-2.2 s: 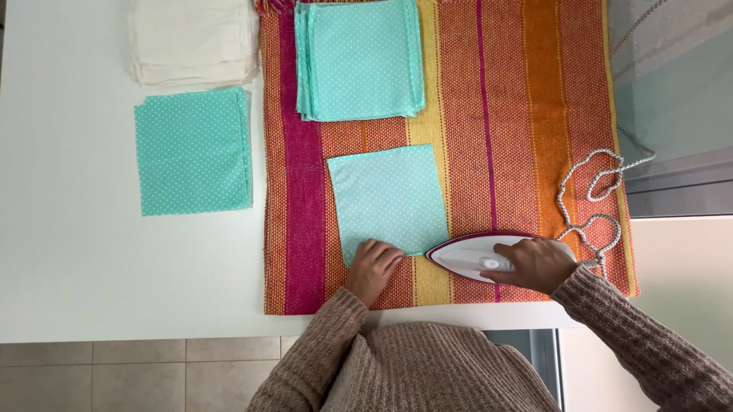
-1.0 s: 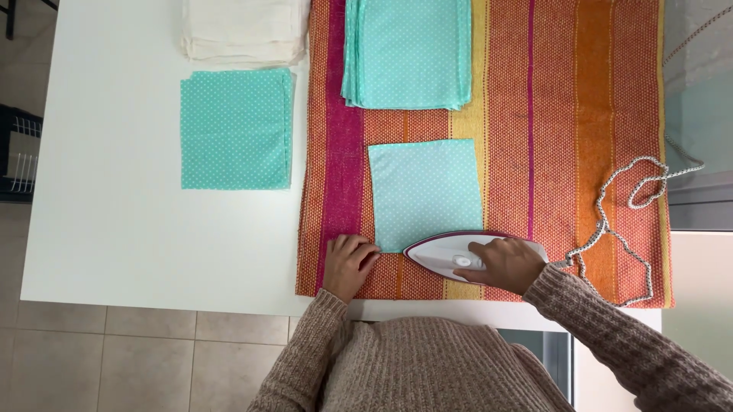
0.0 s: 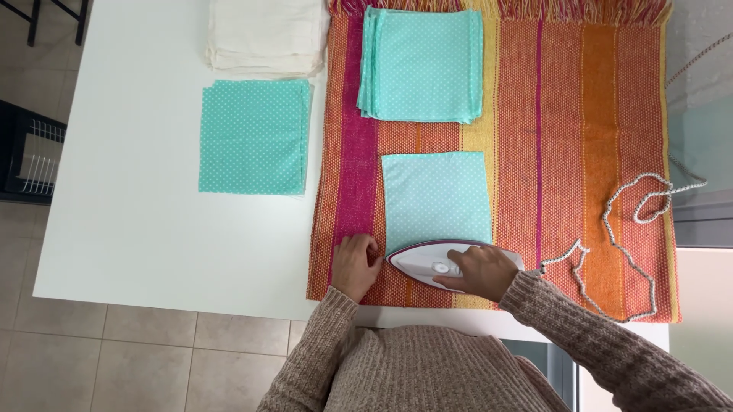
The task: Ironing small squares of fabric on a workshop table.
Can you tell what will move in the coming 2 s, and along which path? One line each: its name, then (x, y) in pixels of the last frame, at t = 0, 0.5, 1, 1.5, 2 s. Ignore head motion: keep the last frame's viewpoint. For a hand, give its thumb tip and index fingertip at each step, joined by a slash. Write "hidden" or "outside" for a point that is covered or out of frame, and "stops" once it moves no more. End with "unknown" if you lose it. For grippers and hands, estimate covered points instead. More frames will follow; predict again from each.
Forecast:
white and magenta iron: (449, 265) (425, 260) (420, 268) (466, 268) (468, 274)
left hand: (378, 258)/(374, 250) (341, 221)/(341, 215) (335, 232)/(336, 227) (379, 258)/(378, 243) (384, 258)/(381, 256)
right hand: (440, 277)/(455, 261) (412, 267)/(428, 252) (407, 272)/(427, 258) (450, 273)/(467, 257) (456, 280)/(468, 261)

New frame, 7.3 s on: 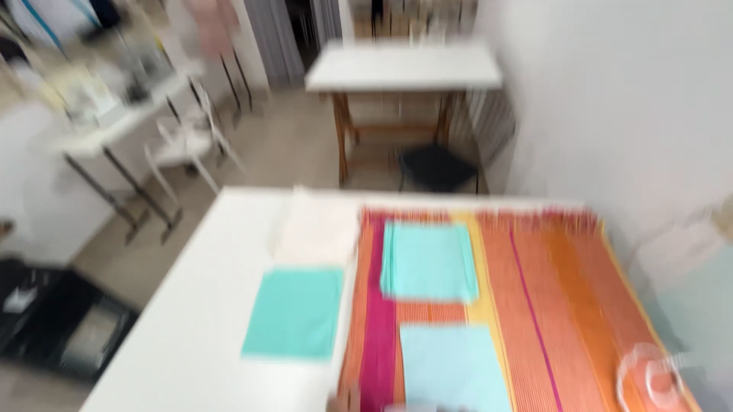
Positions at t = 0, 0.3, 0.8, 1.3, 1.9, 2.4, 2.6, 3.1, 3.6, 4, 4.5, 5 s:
white and magenta iron: (426, 409) outside outside outside (565, 404) stops
mint polka-dot fabric square: (454, 368) (454, 368) (454, 368) (454, 368) (451, 387) (428, 269) stops
mint polka-dot fabric square: (293, 314) (293, 314) (293, 314) (293, 314) (293, 314) (293, 314) (293, 314) (293, 314) (286, 307) (304, 295) outside (460, 402)
left hand: (357, 381)/(358, 401) (355, 390)/outside outside outside/(388, 401) (426, 368)/(415, 347) (392, 266)/(387, 258) (390, 251)/(390, 242) (330, 317)/(320, 307) (318, 321)/(318, 307) (328, 317)/(336, 306) (422, 394)/(432, 387) (408, 364)/(408, 360)
right hand: (431, 384)/(440, 361) outside outside outside (433, 364)/(424, 341) (451, 248)/(455, 244) (454, 246)/(462, 249) (435, 339)/(442, 323) (463, 389)/(466, 374) (415, 379)/(418, 346) outside/(491, 410) (497, 372)/(501, 355)

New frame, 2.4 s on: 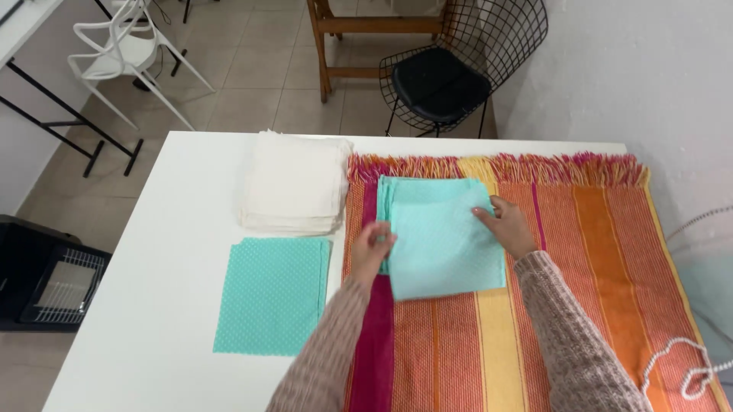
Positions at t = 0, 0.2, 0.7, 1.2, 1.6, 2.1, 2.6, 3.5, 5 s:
white and magenta iron: (596, 393) (596, 393) (596, 393) (596, 393) (596, 393) (596, 393) (596, 393) (466, 389) (471, 384)
mint polka-dot fabric square: (273, 296) (273, 296) (273, 296) (269, 287) (284, 298) outside outside (481, 400) outside
left hand: (398, 238)/(391, 224) (395, 211)/(394, 198) (324, 297)/(310, 286) (310, 297)/(309, 281) (318, 317)/(328, 302) outside (417, 352)/(417, 345) (411, 344)/(407, 344) (393, 348)/(397, 346)
right hand: (475, 212)/(480, 204) (477, 203)/(487, 206) (451, 329)/(460, 311) (484, 393)/(489, 379) (429, 401)/(434, 366) outside (519, 353)/(525, 335) (456, 381)/(473, 383) (462, 369)/(477, 375)

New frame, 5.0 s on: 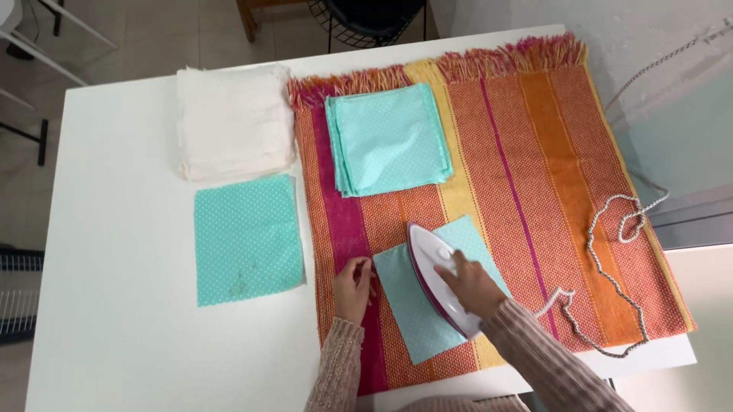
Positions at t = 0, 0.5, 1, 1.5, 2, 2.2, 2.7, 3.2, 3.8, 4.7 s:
white and magenta iron: (443, 278) (408, 290) (399, 284) (471, 277) (485, 273) (486, 267) (426, 326) (425, 326) (472, 304) (437, 285)
left hand: (367, 264)/(371, 262) (335, 278)/(337, 267) (339, 279)/(338, 266) (421, 283)/(411, 259) (420, 283)/(409, 257) (420, 283)/(410, 257) (354, 299)/(352, 271) (352, 303)/(352, 276) (423, 292)/(404, 266) (339, 285)/(324, 263)
right hand: (433, 267)/(448, 270) (393, 285)/(412, 283) (389, 274)/(404, 277) (467, 262)/(481, 262) (483, 259)/(496, 265) (482, 250)/(496, 256) (410, 321)/(426, 313) (409, 319)/(427, 313) (464, 292)/(483, 302) (418, 276)/(437, 271)

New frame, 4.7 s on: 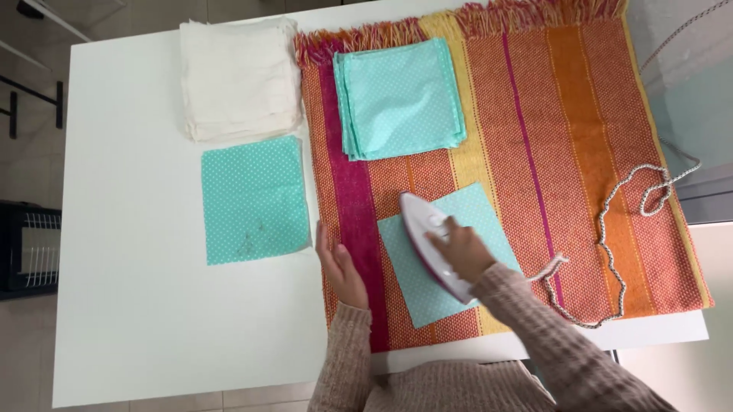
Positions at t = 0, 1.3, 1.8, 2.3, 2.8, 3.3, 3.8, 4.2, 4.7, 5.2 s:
white and magenta iron: (439, 245) (598, 234) (598, 234) (598, 234) (598, 234) (598, 234) (598, 234) (598, 234) (598, 234) (563, 212)
mint polka-dot fabric square: (449, 255) (456, 256) (469, 290) (447, 267) (448, 252) (448, 249) (450, 255) (452, 251) (452, 248) (452, 243)
left hand: (338, 245)/(322, 224) (463, 212)/(461, 202) (408, 253)/(408, 245) (389, 230)/(384, 226) (386, 217)/(386, 211) (400, 209)/(399, 200) (462, 199)/(465, 196) (464, 197)/(471, 195) (465, 195)/(476, 188) (463, 187)/(479, 182)
right hand: (419, 236)/(439, 231) (522, 228)/(550, 193) (522, 278)/(517, 270) (478, 211)/(478, 206) (481, 199)/(480, 188) (484, 192)/(484, 185) (478, 198)/(478, 190) (487, 191)/(485, 188) (532, 189)/(530, 184) (547, 201)/(570, 206)

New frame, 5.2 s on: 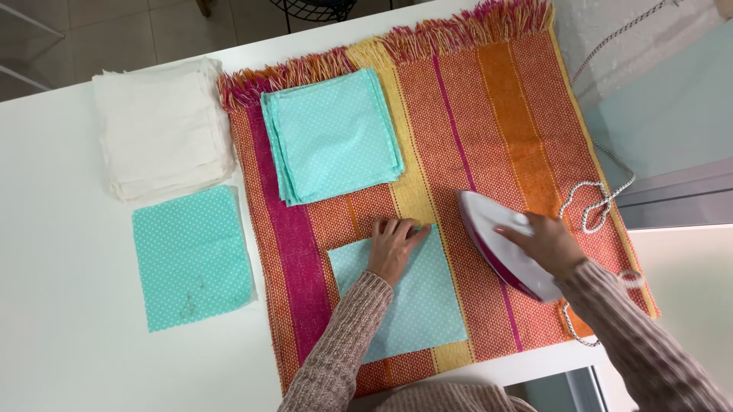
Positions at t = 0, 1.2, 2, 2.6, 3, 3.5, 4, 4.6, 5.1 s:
white and magenta iron: (511, 245) (484, 213) (459, 214) (439, 216) (429, 217) (414, 223) (395, 227) (375, 237) (401, 228)
left hand: (411, 226)/(427, 219) (399, 230)/(404, 228) (377, 239)/(385, 232) (359, 240)/(363, 237) (336, 249)/(338, 241) (329, 253)/(336, 248) (327, 253)/(335, 248) (299, 290)/(304, 273) (334, 246)/(330, 236)
right hand: (495, 234)/(519, 235) (473, 225)/(487, 211) (449, 228)/(459, 210) (431, 229)/(437, 212) (420, 231)/(433, 213) (404, 235)/(418, 216) (384, 240)/(399, 219) (364, 248)/(378, 227) (387, 234)/(403, 214)

